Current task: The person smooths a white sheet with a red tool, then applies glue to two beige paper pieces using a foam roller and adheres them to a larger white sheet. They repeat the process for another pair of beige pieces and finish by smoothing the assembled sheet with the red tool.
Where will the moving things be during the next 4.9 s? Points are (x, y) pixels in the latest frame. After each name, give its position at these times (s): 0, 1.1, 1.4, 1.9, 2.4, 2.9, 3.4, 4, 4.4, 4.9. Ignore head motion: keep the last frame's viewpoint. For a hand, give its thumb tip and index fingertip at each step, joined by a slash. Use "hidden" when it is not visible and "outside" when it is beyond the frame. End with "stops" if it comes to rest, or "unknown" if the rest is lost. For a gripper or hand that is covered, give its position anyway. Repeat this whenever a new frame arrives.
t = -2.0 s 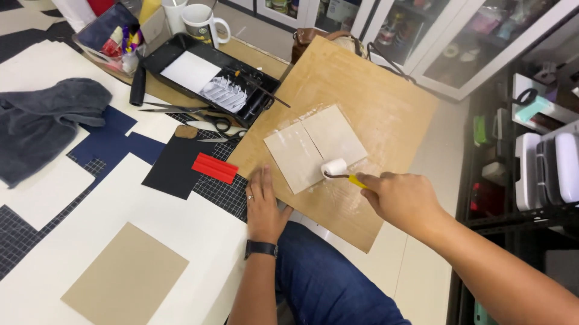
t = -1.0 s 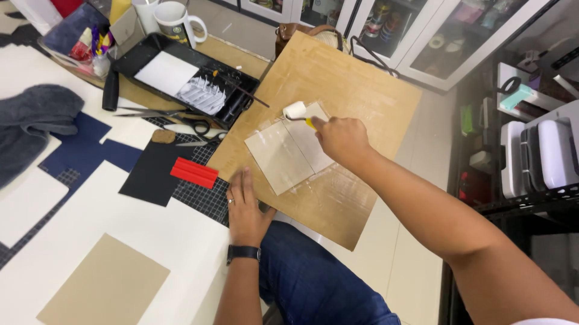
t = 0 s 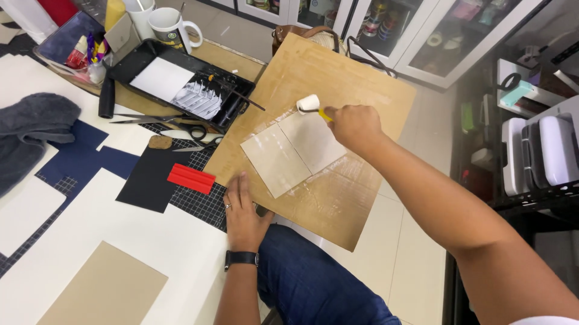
foam roller with yellow handle: (322, 112) (349, 152) (319, 166) (352, 146) (361, 135) (284, 160) (320, 124) (343, 93) (267, 126) (301, 106)
right hand: (332, 125)/(329, 116) (373, 150)/(360, 144) (340, 160)/(322, 160) (376, 142)/(358, 139) (385, 132)/(367, 129) (304, 154)/(290, 154) (342, 120)/(325, 115) (367, 88)/(348, 82) (288, 122)/(277, 119) (321, 98)/(307, 93)

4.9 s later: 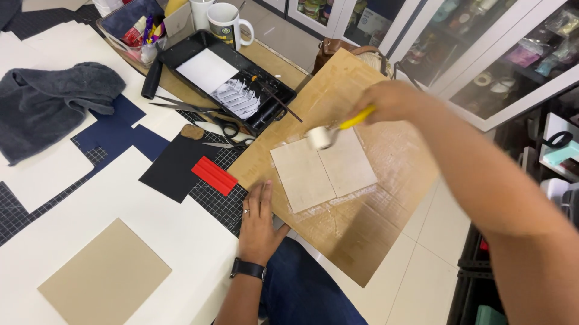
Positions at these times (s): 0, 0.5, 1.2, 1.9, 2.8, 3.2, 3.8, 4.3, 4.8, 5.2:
foam roller with yellow handle: (343, 126) (313, 134) (387, 111) (366, 126) (372, 215) (329, 189) (331, 220) (312, 222) (303, 216) (261, 116)
right hand: (365, 123)/(352, 115) (335, 133)/(324, 127) (412, 107)/(395, 103) (371, 143)/(390, 138) (386, 231)/(383, 217) (337, 209)/(336, 194) (341, 238)/(340, 223) (321, 247)/(323, 233) (314, 242)/(313, 224) (269, 133)/(272, 119)

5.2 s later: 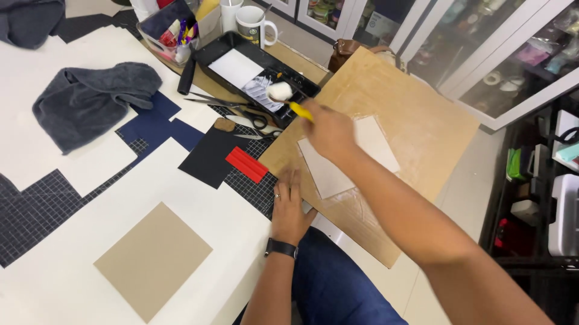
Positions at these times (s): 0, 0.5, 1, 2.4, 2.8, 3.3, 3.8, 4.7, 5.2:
foam roller with yellow handle: (294, 107) (277, 110) stops
small beige card piece: (373, 144) (373, 144) (368, 149) (387, 155) (405, 215) (391, 226) (353, 226) (246, 213) (185, 226)
left hand: (316, 211)/(297, 169) (328, 217)/(305, 166) (341, 181)/(315, 164) (386, 190)/(354, 160) (428, 250)/(383, 216) (422, 265)/(352, 215) (370, 281)/(301, 226) (187, 242)/(184, 214) (156, 247)/(149, 237)
right hand: (303, 122)/(305, 109) (354, 150)/(350, 141) (407, 159)/(399, 153) (416, 166)/(415, 171) (432, 236)/(430, 242) (418, 250)/(414, 257) (370, 242)/(353, 209) (239, 230)/(242, 192) (169, 255)/(179, 207)

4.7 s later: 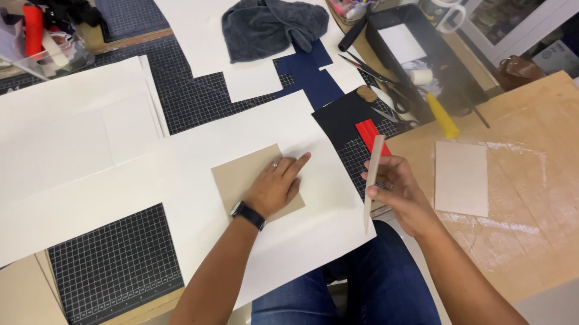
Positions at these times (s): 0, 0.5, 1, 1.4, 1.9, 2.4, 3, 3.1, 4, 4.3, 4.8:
small beige card piece: (373, 182) (305, 166) (299, 167) stops
large white paper sheet: (264, 197) (264, 197) (264, 197) (264, 197) (264, 197) (264, 197) (264, 197) (264, 197) (264, 197) (253, 208) (254, 206)
larger beige card panel: (257, 188) (257, 188) (257, 188) (257, 188) (257, 188) (257, 188) (257, 188) (257, 188) (257, 188) (246, 196) (247, 195)
left hand: (297, 181)/(308, 156) (273, 172)/(271, 161) (272, 170)/(270, 158) (272, 170)/(271, 156) (270, 170)/(270, 157) (270, 170)/(270, 157) (273, 172)/(270, 158) (275, 172)/(270, 158) (285, 180)/(274, 160) stops
right hand: (369, 193)/(380, 161) (287, 183)/(310, 148) (282, 185)/(301, 152) (282, 184)/(301, 151) (280, 184)/(300, 152) (279, 184)/(300, 152) (283, 185)/(297, 152) (283, 186)/(297, 153) (307, 167)/(318, 131) (323, 162)/(319, 147) (311, 174)/(309, 151)

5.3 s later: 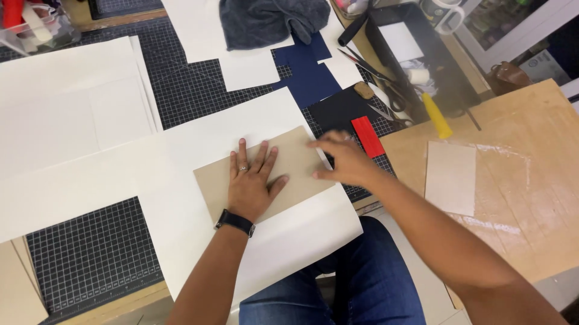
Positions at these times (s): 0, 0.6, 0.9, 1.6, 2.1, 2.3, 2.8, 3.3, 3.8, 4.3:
small beige card piece: (299, 164) (300, 165) (299, 165) (236, 241) (161, 215) stops
small beige card piece: (451, 178) (451, 178) (451, 178) (451, 178) (451, 178) (451, 178) (454, 177) (444, 171) (461, 177) (435, 216)
large white paper sheet: (246, 200) (247, 200) (246, 200) (227, 188) (229, 198) (226, 197) (221, 193) stops
larger beige card panel: (239, 187) (239, 188) (238, 188) (228, 182) (223, 187) stops
left hand: (284, 179)/(275, 150) (294, 204)/(275, 152) (294, 204)/(273, 150) outside outside (203, 322)/(174, 319) (448, 205)/(429, 176) (457, 194)/(427, 160) (518, 219)/(424, 163) (493, 268)/(399, 200)
right hand: (315, 180)/(306, 150) (328, 191)/(299, 142) (328, 190)/(294, 136) (300, 245)/(294, 217) (263, 269)/(259, 234) (283, 262)/(280, 233) (489, 197)/(492, 190) (474, 188)/(473, 186) (512, 195)/(490, 195) (454, 223)/(443, 196)

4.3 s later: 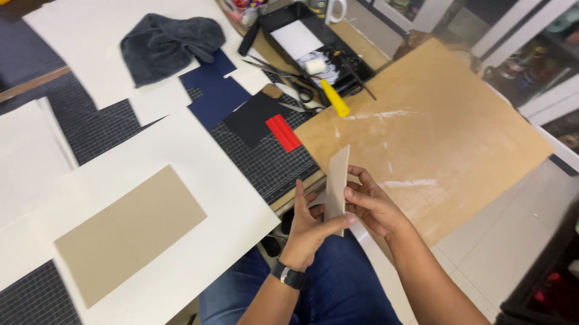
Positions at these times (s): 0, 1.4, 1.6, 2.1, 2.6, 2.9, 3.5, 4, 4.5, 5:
small beige card piece: (337, 188) (210, 173) (210, 173) (208, 173) (207, 173) (205, 173) (204, 172) (197, 173) stops
left hand: (361, 221)/(299, 182) (166, 179)/(164, 169) (167, 180)/(167, 169) (169, 182)/(168, 170) (169, 182)/(169, 169) (170, 182)/(169, 171) (174, 180)/(166, 171) (182, 185)/(168, 170) (186, 188)/(169, 171) (186, 185)/(166, 161)
right hand: (345, 191)/(343, 168) (180, 191)/(196, 157) (179, 191)/(197, 156) (177, 191)/(197, 157) (176, 191)/(197, 157) (176, 192)/(195, 158) (183, 192)/(194, 158) (192, 180)/(193, 139) (221, 160)/(216, 148) (211, 177)/(204, 149)

